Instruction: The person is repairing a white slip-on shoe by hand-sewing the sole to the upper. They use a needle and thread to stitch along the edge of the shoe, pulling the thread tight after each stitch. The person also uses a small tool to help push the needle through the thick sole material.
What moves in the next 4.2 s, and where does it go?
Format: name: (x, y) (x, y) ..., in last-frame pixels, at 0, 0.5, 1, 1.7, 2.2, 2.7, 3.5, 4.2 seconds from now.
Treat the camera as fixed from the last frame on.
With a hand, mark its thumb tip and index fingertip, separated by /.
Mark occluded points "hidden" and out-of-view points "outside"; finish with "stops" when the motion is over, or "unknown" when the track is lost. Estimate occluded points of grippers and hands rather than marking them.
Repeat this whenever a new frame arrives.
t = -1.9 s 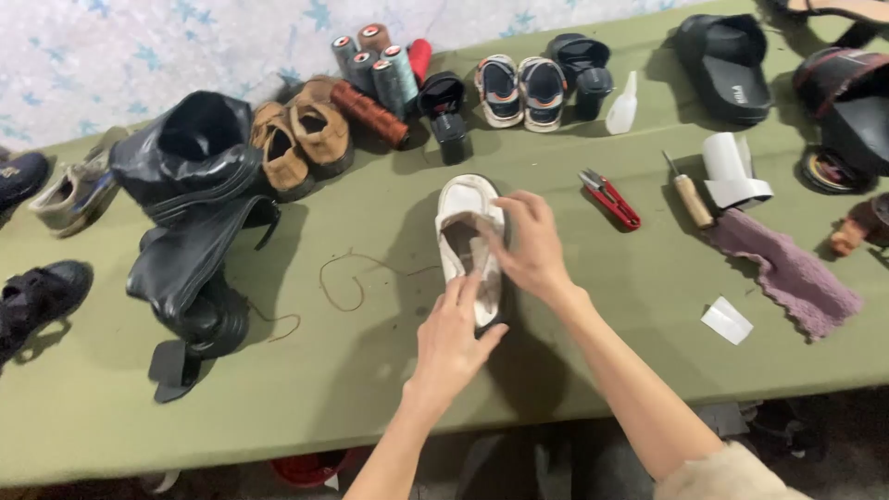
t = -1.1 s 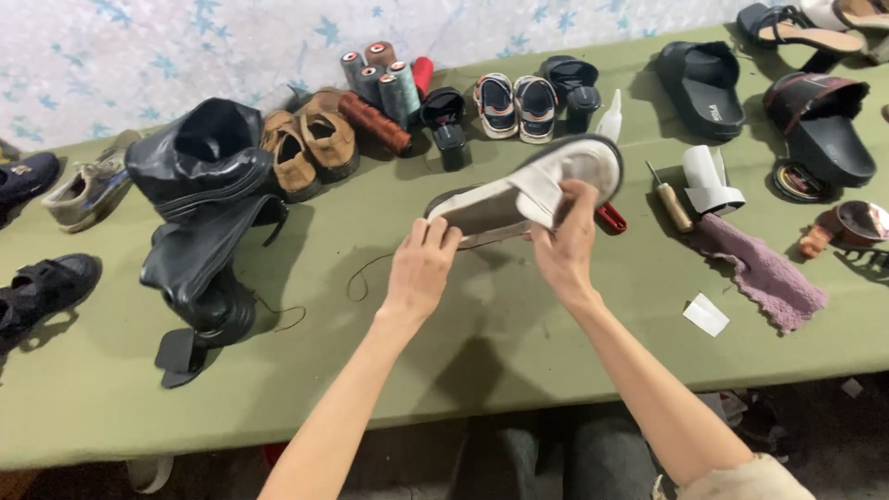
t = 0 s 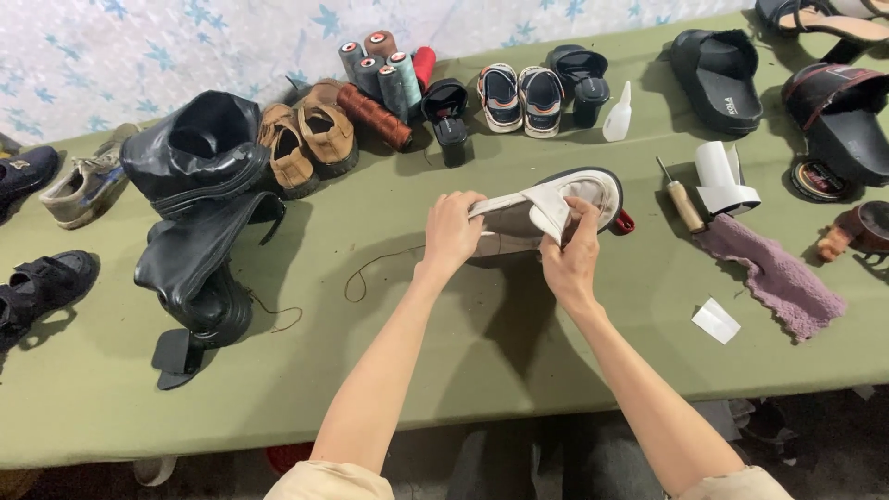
white slip-on shoe with black sole: (535, 214) (523, 233) (525, 235) (525, 233) (519, 230) (518, 227) (526, 202) (523, 204)
wooden-handled awl: (682, 201) (682, 201) (681, 195) (640, 188) (509, 235) (520, 234) (521, 250) (547, 254)
left hand: (478, 220)/(485, 206) (475, 232)/(480, 225) (474, 231)/(479, 224) (468, 230)/(481, 224) (474, 231)/(477, 223) (468, 229)/(474, 221) (467, 220)/(469, 204) (466, 225)/(471, 206)
right hand: (555, 236)/(568, 203) (531, 224)/(553, 202) (680, 213)/(692, 209) (671, 193)/(651, 198) (514, 242)/(528, 243) (531, 241)/(534, 231) (500, 262)/(510, 258) (521, 258)/(520, 255)

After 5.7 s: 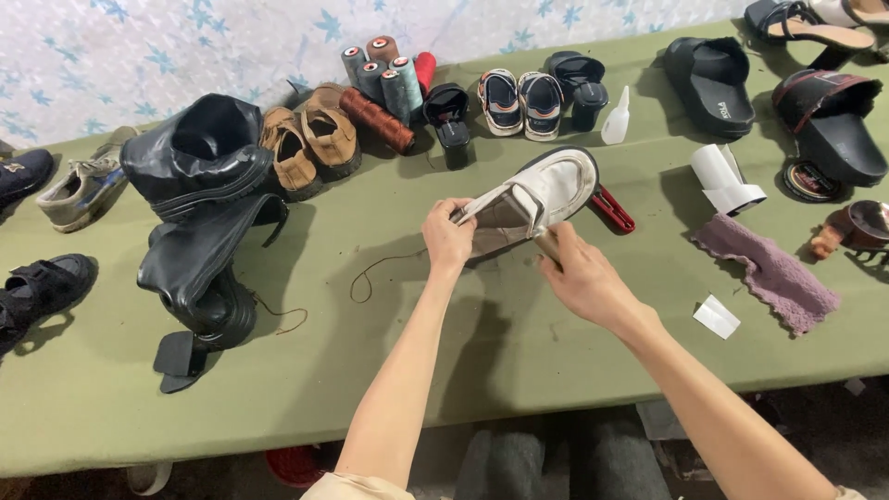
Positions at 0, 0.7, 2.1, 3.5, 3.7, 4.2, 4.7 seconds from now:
wooden-handled awl: (547, 243) (511, 223) (496, 214) stops
right hand: (550, 261)/(553, 247) (515, 232)/(523, 236) (511, 227)/(513, 226) (504, 222)/(512, 221) (505, 221)/(512, 219) (505, 220)/(513, 218) (509, 210)/(513, 223)

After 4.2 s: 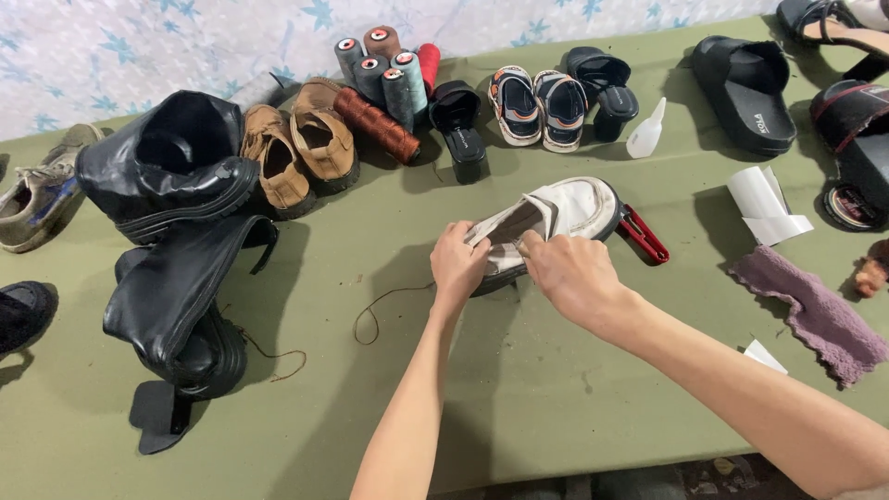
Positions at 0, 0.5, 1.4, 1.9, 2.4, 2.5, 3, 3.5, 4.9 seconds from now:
white slip-on shoe with black sole: (539, 229) (540, 228) (543, 229) (542, 228) (541, 227) (541, 228) (540, 228) (542, 227) (587, 273)
wooden-handled awl: (525, 249) (518, 244) (514, 247) (513, 249) (515, 243) (512, 245) (512, 246) (512, 252) (564, 337)
left hand: (487, 242)/(479, 234) (487, 245)/(478, 234) (488, 244)/(479, 235) (488, 244)/(481, 237) (489, 243)/(481, 235) (489, 243)/(480, 237) (489, 242)/(481, 235) (488, 242)/(481, 235) (522, 326)/(521, 318)
right hand: (535, 260)/(542, 256) (536, 245)/(540, 259) (528, 261)/(533, 265) (521, 253)/(533, 260) (521, 238)/(530, 259) (521, 246)/(532, 258) (518, 244)/(528, 260) (516, 259)/(526, 261) (560, 337)/(573, 329)

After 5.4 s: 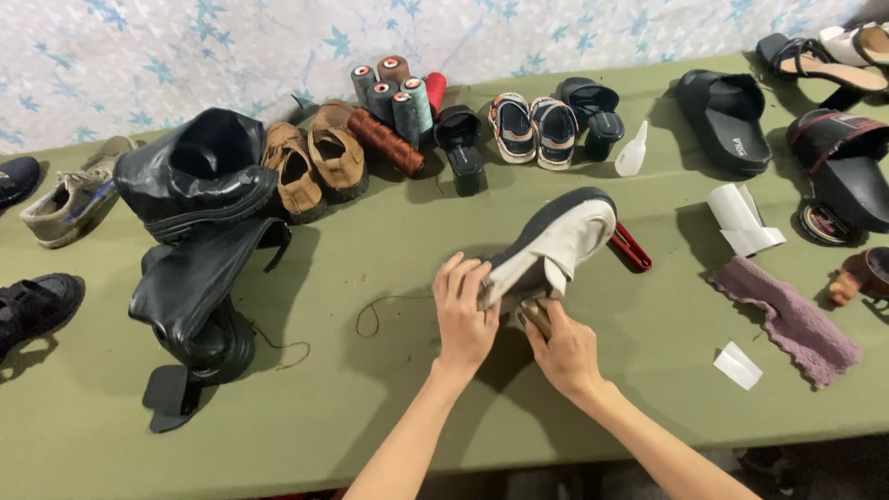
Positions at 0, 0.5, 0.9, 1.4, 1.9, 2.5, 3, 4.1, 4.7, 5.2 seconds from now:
white slip-on shoe with black sole: (542, 254) (522, 239) (520, 238) (521, 237) (523, 235) (520, 284) (507, 283) (523, 280) (515, 280) (516, 274)
wooden-handled awl: (533, 312) (502, 260) (497, 257) (498, 259) (498, 261) (524, 333) (514, 332) (540, 332) (529, 326) (514, 321)
long brown thread: (372, 307) (372, 307) (372, 307) (372, 307) (372, 307) (372, 307) (364, 310) (439, 243) (428, 191) (451, 257)
left hand: (491, 290)/(487, 268) (471, 257)/(466, 252) (471, 255)/(469, 256) (468, 256)/(467, 257) (470, 256)/(466, 252) (419, 270)/(437, 253) (485, 243)/(477, 275) (448, 242)/(442, 258) (435, 182)/(428, 221) (464, 265)/(462, 257)
right hand: (530, 321)/(539, 316) (517, 276)/(524, 276) (498, 249)/(511, 270) (496, 257)/(516, 275) (497, 268)/(517, 262) (525, 344)/(540, 353) (514, 337)/(527, 351) (527, 330)/(544, 343) (523, 330)/(540, 345) (513, 327)/(527, 340)

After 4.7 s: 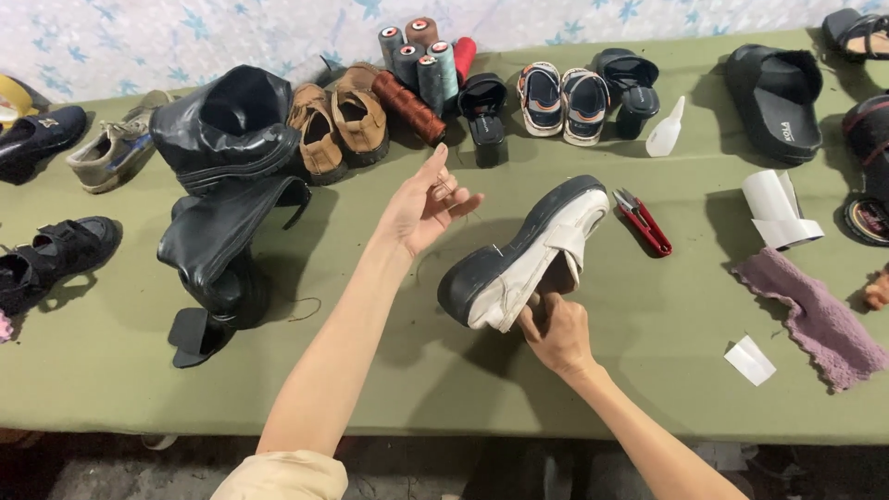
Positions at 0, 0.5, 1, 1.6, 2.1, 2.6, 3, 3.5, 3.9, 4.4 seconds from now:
wooden-handled awl: (535, 303) (520, 296) (502, 294) stops
long brown thread: (444, 158) (463, 228) (456, 237) hidden hidden hidden hidden hidden hidden hidden
left hand: (446, 145)/(436, 185) (471, 234)/(470, 225) (453, 238)/(453, 236) (457, 237)/(456, 240) (458, 235)/(458, 239) (461, 245)/(455, 246) stops
right hand: (528, 306)/(545, 323) (518, 301)/(531, 315) (497, 298)/(505, 319) (498, 309)/(511, 301) (498, 314)/(511, 298) (499, 313)/(508, 312) (498, 312)/(507, 315) (498, 313)/(506, 317) (499, 316)/(509, 301) (499, 315)/(509, 306)

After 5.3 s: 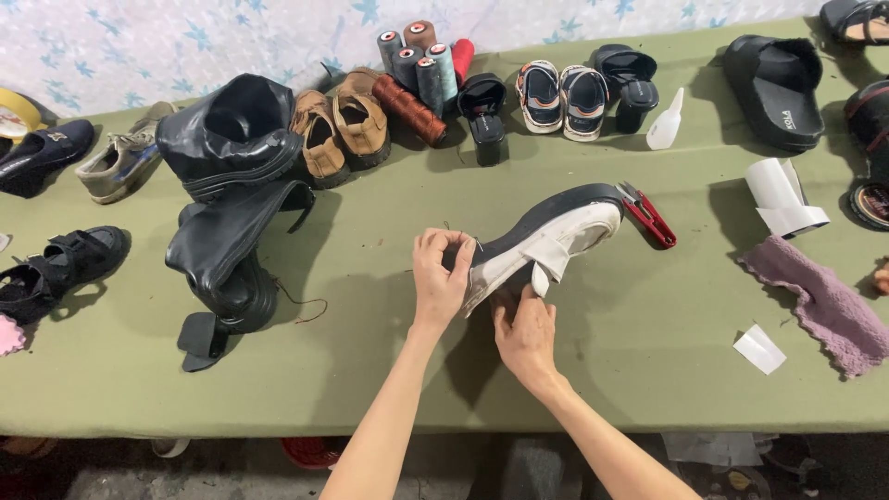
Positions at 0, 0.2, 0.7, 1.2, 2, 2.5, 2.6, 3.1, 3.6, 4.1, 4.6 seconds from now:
white slip-on shoe with black sole: (538, 247) (537, 247) (534, 234) (535, 226) (529, 233) (531, 234) (532, 234) (529, 232) (522, 235) (524, 234) (528, 230)
wooden-handled awl: (506, 299) (506, 297) (503, 284) (500, 274) stops
left hand: (471, 242)/(469, 247) (471, 242)/(467, 248) (470, 245)/(466, 242) (476, 261)/(467, 243) (459, 227)/(458, 229) (460, 231)/(459, 234) (461, 232)/(461, 235) (467, 221)/(465, 225) (475, 219)/(475, 215) (466, 230)/(465, 220) (448, 238)/(465, 233)
right hand: (504, 310)/(514, 312) (499, 306)/(512, 312) (495, 291)/(508, 290) (486, 276)/(505, 282) (497, 291)/(516, 283) (499, 294)/(521, 280) (498, 293)/(521, 278) (500, 291)/(518, 273) stops

